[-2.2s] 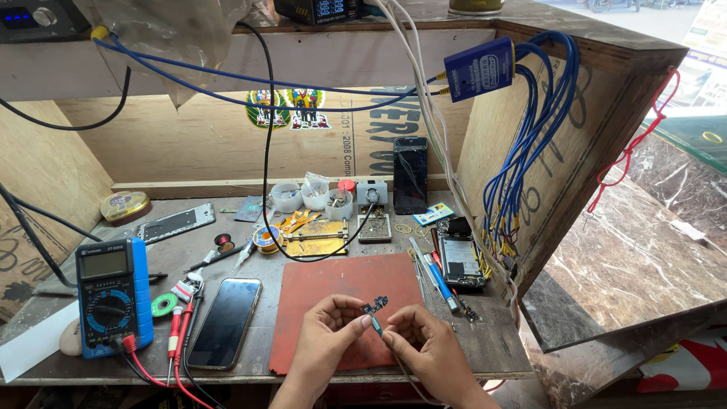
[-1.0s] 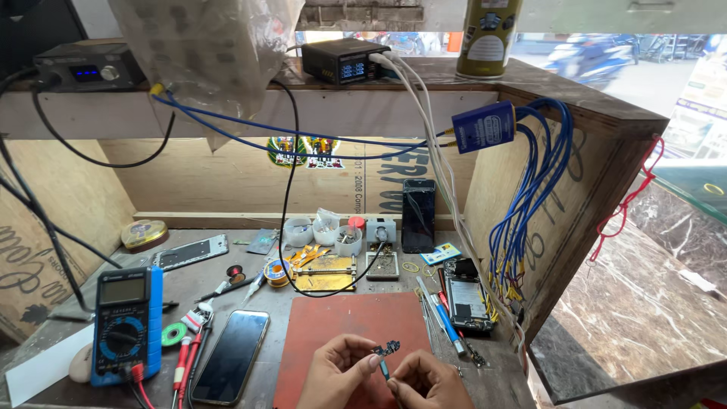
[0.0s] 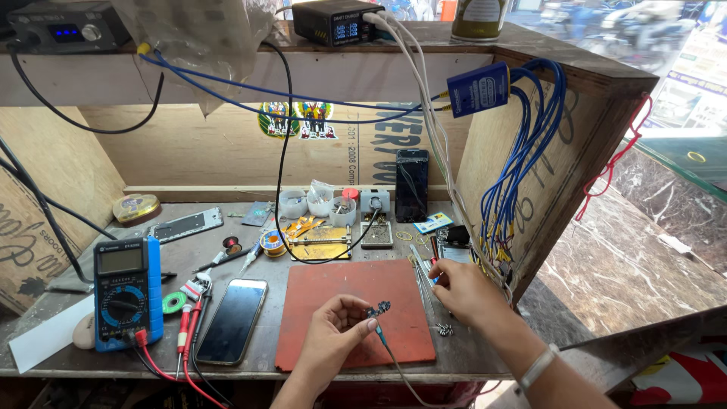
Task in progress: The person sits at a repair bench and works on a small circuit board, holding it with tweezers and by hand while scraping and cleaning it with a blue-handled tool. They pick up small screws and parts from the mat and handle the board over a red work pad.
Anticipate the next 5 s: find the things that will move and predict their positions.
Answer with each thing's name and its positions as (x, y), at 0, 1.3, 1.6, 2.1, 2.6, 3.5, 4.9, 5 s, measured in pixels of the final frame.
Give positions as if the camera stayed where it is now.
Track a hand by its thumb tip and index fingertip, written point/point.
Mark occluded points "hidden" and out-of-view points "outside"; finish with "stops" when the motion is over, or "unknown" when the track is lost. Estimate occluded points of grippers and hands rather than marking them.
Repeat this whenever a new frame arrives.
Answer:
small black circuit board: (378, 309) (385, 320) (405, 332) (394, 315) (396, 318) (372, 316) (369, 333) (371, 333)
long metal tweezers: (423, 268) (461, 292) (492, 322) (505, 357) (452, 394) (474, 397) (440, 343) (436, 343)
charging cable with blue plug: (381, 334) (387, 345) (400, 356) (395, 338) (403, 345) hidden hidden hidden
left hand: (373, 322)/(368, 308) (377, 333)/(376, 320) (397, 343)/(398, 330) (386, 320)/(390, 311) (385, 321)/(388, 314) (369, 320)/(370, 292) (367, 336)/(370, 318) (366, 335)/(368, 319)
right hand: (434, 287)/(433, 276) (434, 319)/(433, 300) (473, 332)/(474, 315) (470, 348)/(463, 334) (413, 362)/(425, 365) (435, 377)/(425, 358) (411, 340)/(405, 332) (406, 342)/(403, 333)

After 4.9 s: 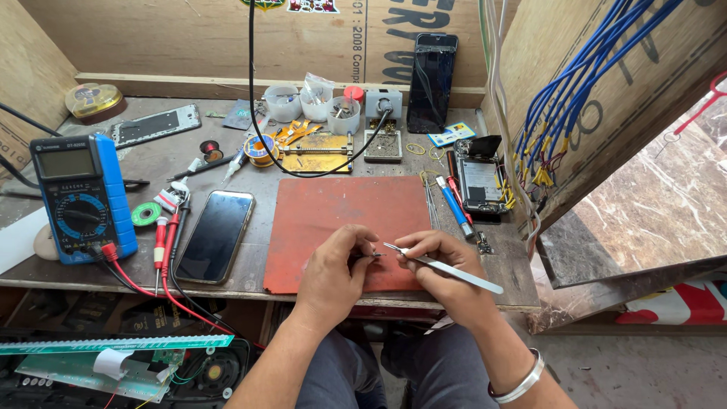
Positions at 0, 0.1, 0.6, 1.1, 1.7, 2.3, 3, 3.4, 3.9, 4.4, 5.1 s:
long metal tweezers: (445, 269) (441, 269) (442, 252) (440, 257) (433, 258) (434, 262) (434, 265) (437, 264) (452, 244) (453, 263) (440, 263)
left hand: (366, 258)/(370, 240) (365, 257)/(368, 241) (368, 254)/(372, 232) (366, 255)/(373, 232) (365, 258)/(373, 235) (367, 257)/(358, 253) (369, 260)/(361, 255) (371, 260)/(363, 255) (370, 260)/(348, 263) (366, 257)/(357, 257) (365, 258)/(363, 229)
right hand: (413, 264)/(408, 256) (407, 266)/(405, 256) (413, 255)/(417, 247) (409, 258)/(405, 250) (409, 261)/(403, 252) (403, 261)/(401, 256) (408, 265)/(403, 258) (403, 263)/(402, 257) (421, 256)/(422, 245) (419, 259)/(417, 251) (407, 265)/(404, 256)

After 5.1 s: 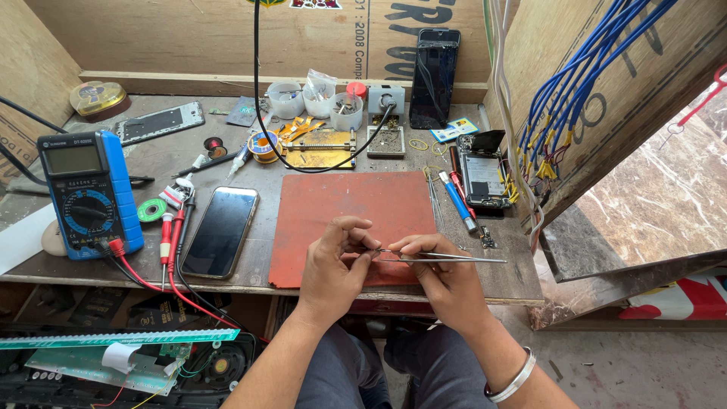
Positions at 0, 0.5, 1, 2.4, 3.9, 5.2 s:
long metal tweezers: (443, 258) (443, 258) (432, 265) (434, 259) (446, 246) (440, 236)
left hand: (368, 253)/(366, 225) (370, 253)/(368, 223) (368, 254)/(372, 225) (370, 256)/(364, 211) (377, 259)/(366, 234) (372, 258)/(344, 278)

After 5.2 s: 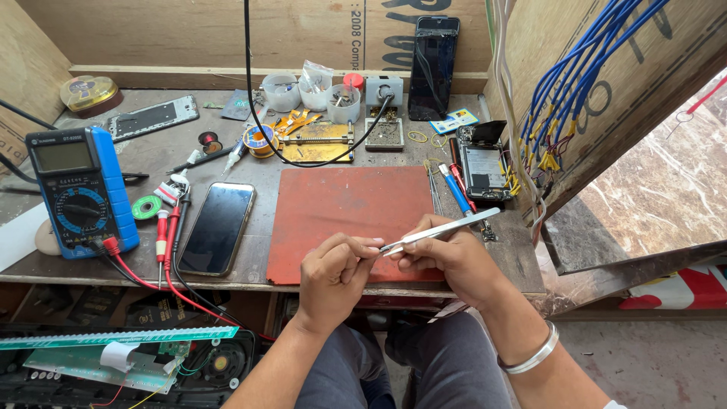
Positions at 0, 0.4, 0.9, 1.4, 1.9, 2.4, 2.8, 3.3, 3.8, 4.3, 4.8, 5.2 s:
small black circuit board: (377, 250) (372, 246) (369, 241) (376, 233) (384, 237) (383, 235) (384, 242) stops
long metal tweezers: (441, 229) (470, 231) (456, 252) (452, 258) (447, 260) (451, 262) (446, 263) (444, 267) (442, 266) (446, 267) (435, 276) (439, 270)
left hand: (372, 252)/(343, 273) (369, 246)/(340, 258) (367, 245)/(346, 244) (373, 240)/(367, 235) (375, 249)/(383, 233) (369, 238)/(373, 232) (371, 240)/(375, 235) (373, 242)/(376, 237) (369, 244)/(374, 239) (370, 242)/(373, 238) (369, 245)/(376, 241) (371, 248)/(378, 242)
right hand: (414, 241)/(412, 242) (435, 232)/(438, 224) (420, 245)/(419, 236) (416, 259)/(402, 246) (410, 263)/(397, 248) (417, 257)/(416, 251) (412, 255)/(411, 249) (411, 257)/(407, 251) stops

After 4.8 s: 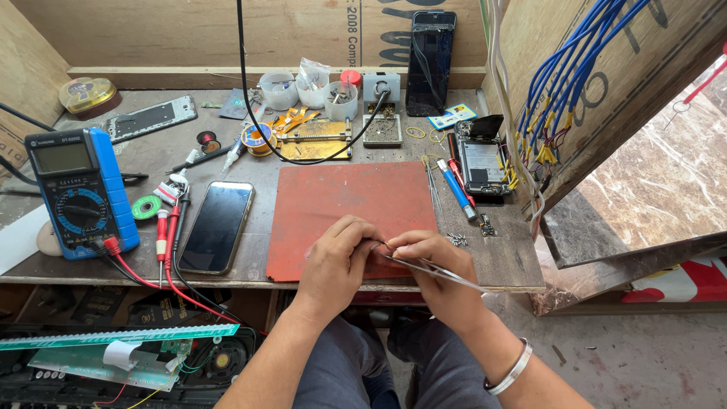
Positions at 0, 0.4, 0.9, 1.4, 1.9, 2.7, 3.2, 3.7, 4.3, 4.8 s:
long metal tweezers: (435, 272) (439, 265) (465, 243) (456, 253) (449, 258) (436, 270) (445, 235) (450, 233) (466, 234) (443, 258)
right hand: (407, 257)/(402, 252) (406, 256)/(407, 250) (427, 242)/(433, 233) (416, 246)/(418, 238) (410, 249)/(411, 241) (403, 257)/(401, 250) (407, 242)/(411, 240) (410, 244)/(414, 240) (427, 228)/(432, 223) (406, 250)/(410, 243)

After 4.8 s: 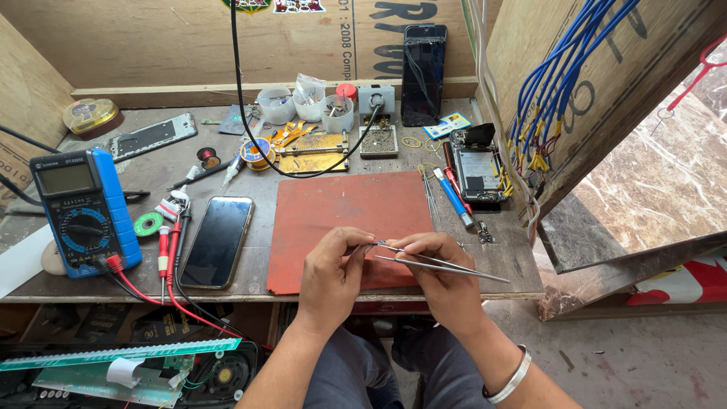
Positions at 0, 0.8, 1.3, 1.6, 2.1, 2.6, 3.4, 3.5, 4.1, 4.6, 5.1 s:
long metal tweezers: (443, 266) (429, 280) (443, 251) (440, 241) (439, 245) (429, 243) (467, 252) (463, 258) (451, 263) (442, 266) (440, 263)
right hand: (406, 258)/(409, 252) (398, 265)/(395, 259) (406, 252)/(408, 250) (403, 244)/(412, 242) (403, 245)/(408, 247) (403, 245)/(406, 250) (430, 235)/(434, 229) (424, 244)/(427, 236) (412, 251)/(414, 245) (402, 259)/(406, 252) (401, 258)/(404, 253)

